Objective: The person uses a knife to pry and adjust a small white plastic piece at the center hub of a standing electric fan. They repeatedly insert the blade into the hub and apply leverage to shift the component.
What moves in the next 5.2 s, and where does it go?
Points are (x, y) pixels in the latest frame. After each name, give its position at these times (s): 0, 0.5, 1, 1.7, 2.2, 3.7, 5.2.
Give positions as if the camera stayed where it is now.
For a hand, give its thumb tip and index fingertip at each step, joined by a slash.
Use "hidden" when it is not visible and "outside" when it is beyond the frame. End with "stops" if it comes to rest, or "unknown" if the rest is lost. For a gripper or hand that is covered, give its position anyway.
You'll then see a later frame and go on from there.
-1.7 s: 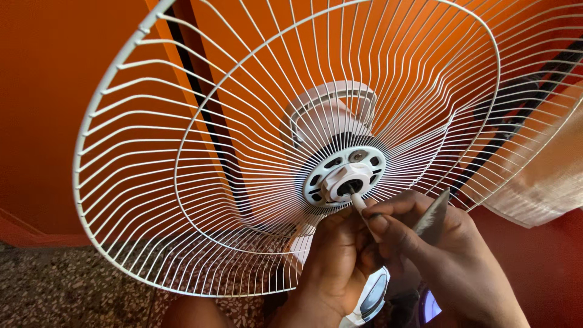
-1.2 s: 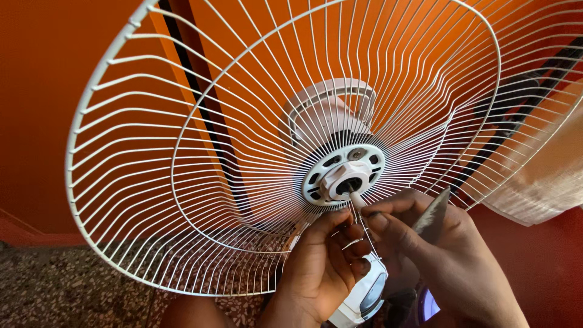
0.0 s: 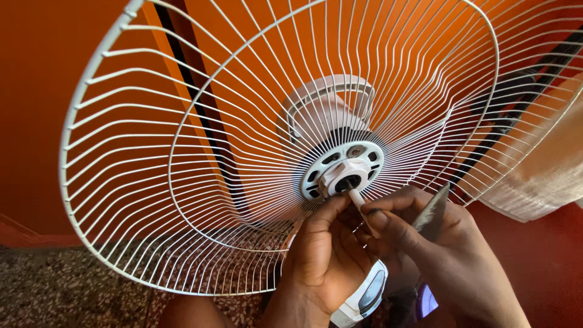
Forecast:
kitchen knife with black handle: (423, 232) (425, 234) (443, 229) (459, 253) (472, 252) (475, 213) (421, 217)
white standing fan with wire guard: (343, 170) (344, 170) (348, 166) (363, 180) (363, 180) (363, 180) (341, 175)
left hand: (342, 195)/(358, 204) (360, 190)/(371, 194) (364, 215)/(375, 218) (377, 212)/(398, 219) (413, 257)/(413, 237) (349, 187)/(369, 194) (338, 199)/(349, 204)
right hand: (381, 218)/(373, 210) (387, 217)/(381, 213) (404, 211)/(402, 213) (413, 240)/(407, 226) (418, 235)/(410, 237) (469, 171)/(422, 172) (378, 220)/(377, 208)

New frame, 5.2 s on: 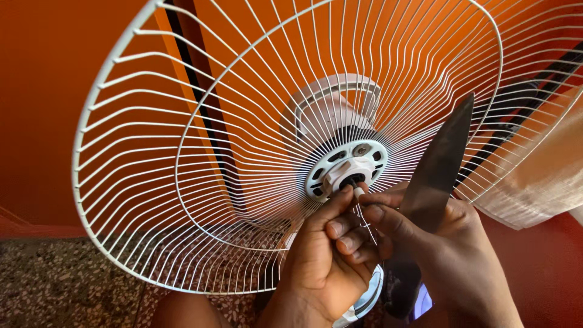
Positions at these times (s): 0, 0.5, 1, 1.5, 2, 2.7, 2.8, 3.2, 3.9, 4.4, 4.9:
kitchen knife with black handle: (421, 211) (419, 211) (420, 205) (420, 207) (422, 207) (420, 207) (419, 206) (421, 207) (445, 194) (408, 192) (426, 200)
white standing fan with wire guard: (346, 169) (346, 170) (353, 164) (354, 162) (357, 160) (358, 161) (358, 160) (363, 163) (366, 163) (366, 163) (356, 161)
left hand: (343, 192)/(353, 197) (345, 191)/(365, 197) (312, 169)/(323, 181) (344, 181)/(353, 169) (344, 177)/(346, 178) (357, 176)/(352, 183) (361, 176)/(356, 177) (357, 176)/(358, 168) (391, 188)/(388, 177) (341, 202)/(349, 197) (345, 180)/(370, 185)
right hand: (380, 213)/(380, 203) (376, 214)/(374, 207) (376, 208)/(367, 201) (378, 204)/(371, 203) (379, 204)/(371, 204) (376, 203)/(369, 206) (377, 206)/(369, 206) (376, 205)/(368, 200) (413, 188)/(391, 187) (413, 202)/(419, 221) (446, 232)/(427, 208)

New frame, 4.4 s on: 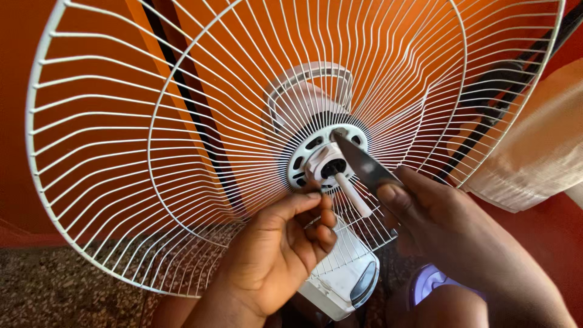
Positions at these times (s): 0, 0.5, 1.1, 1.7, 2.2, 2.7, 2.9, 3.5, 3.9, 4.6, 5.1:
kitchen knife with black handle: (383, 182) (402, 190) (404, 179) (390, 196) (403, 179) (393, 168) (392, 169) (382, 188) (403, 190) (401, 194) (396, 186)
left hand: (312, 197)/(320, 192) (314, 174)/(341, 178) (346, 194)/(349, 186) (342, 194)/(342, 187) (344, 198)/(343, 188) (347, 196)/(344, 188) (347, 198)/(343, 188) (345, 196)/(343, 190) (341, 195)/(342, 183) (344, 198)/(343, 189) (347, 200)/(345, 189)
right hand: (387, 193)/(395, 211) (423, 221)/(403, 198) (426, 196)/(410, 173) (412, 218)/(406, 200) (423, 205)/(406, 179) (420, 184)/(398, 162) (422, 184)/(410, 169) (417, 221)/(395, 173) (423, 222)/(420, 173) (419, 228)/(416, 178) (410, 226)/(414, 191)

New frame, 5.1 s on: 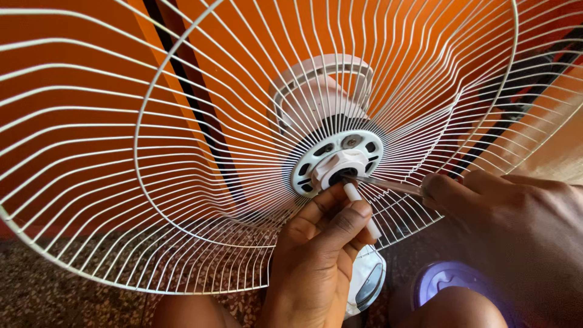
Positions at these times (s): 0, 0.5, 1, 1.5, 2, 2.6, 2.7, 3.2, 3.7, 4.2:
kitchen knife with black handle: (415, 190) (416, 184) (419, 190) (427, 194) (425, 193) (410, 186) (408, 186) (428, 190) (416, 191) (417, 192)
right hand: (429, 235)/(436, 196) (451, 220)/(438, 194) (447, 223)/(440, 201) (451, 222)/(448, 205) (447, 223)/(449, 208) (444, 227)/(433, 189) (446, 231)/(429, 193) (449, 225)/(442, 201) (434, 235)/(430, 202) (438, 226)/(438, 203)

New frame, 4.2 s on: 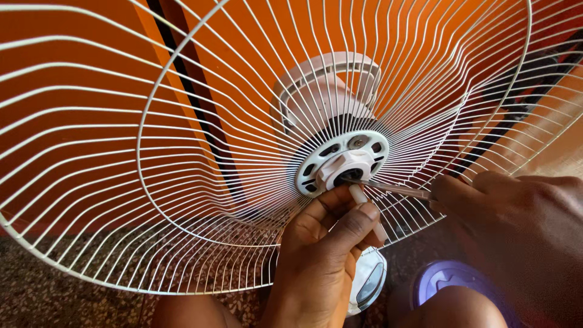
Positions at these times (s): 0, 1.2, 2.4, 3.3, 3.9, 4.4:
kitchen knife with black handle: (423, 195) (431, 207) (429, 190) (431, 178) (434, 182) (425, 181)
left hand: (371, 207)/(367, 197) (367, 207)/(365, 189) (370, 204)/(355, 185) (375, 211)/(356, 187) (376, 208)/(359, 189) (373, 206)/(360, 189)
right hand: (443, 229)/(443, 206) (436, 247)/(417, 215) (441, 218)/(441, 211) (430, 205)/(421, 195) (436, 222)/(426, 207) (421, 205)/(423, 194)

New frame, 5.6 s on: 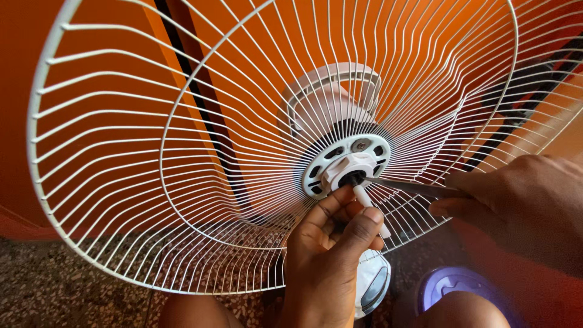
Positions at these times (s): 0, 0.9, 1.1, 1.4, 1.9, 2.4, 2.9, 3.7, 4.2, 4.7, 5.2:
kitchen knife with black handle: (437, 191) (429, 190) (432, 193) (430, 193) (424, 189) (434, 192) (439, 175) (393, 155) (395, 158) (393, 188) (397, 209)
left hand: (378, 211)/(364, 192) (377, 213)/(365, 197) (378, 213)/(370, 204) (374, 214)/(364, 201) (370, 207)/(363, 192) (373, 212)/(366, 202) (374, 208)/(372, 200) (388, 203)/(380, 182) (383, 202)/(373, 192) (359, 203)/(358, 192) (342, 198)/(355, 194)
right hand: (445, 215)/(462, 214) (439, 217)/(451, 212) (426, 217)/(434, 217) (437, 218)/(457, 211) (429, 216)/(446, 213) (431, 219)/(445, 210) (438, 203)/(439, 187) (361, 183)/(383, 191) (363, 177)/(367, 185) (370, 167)/(360, 185) (375, 187)/(359, 201)

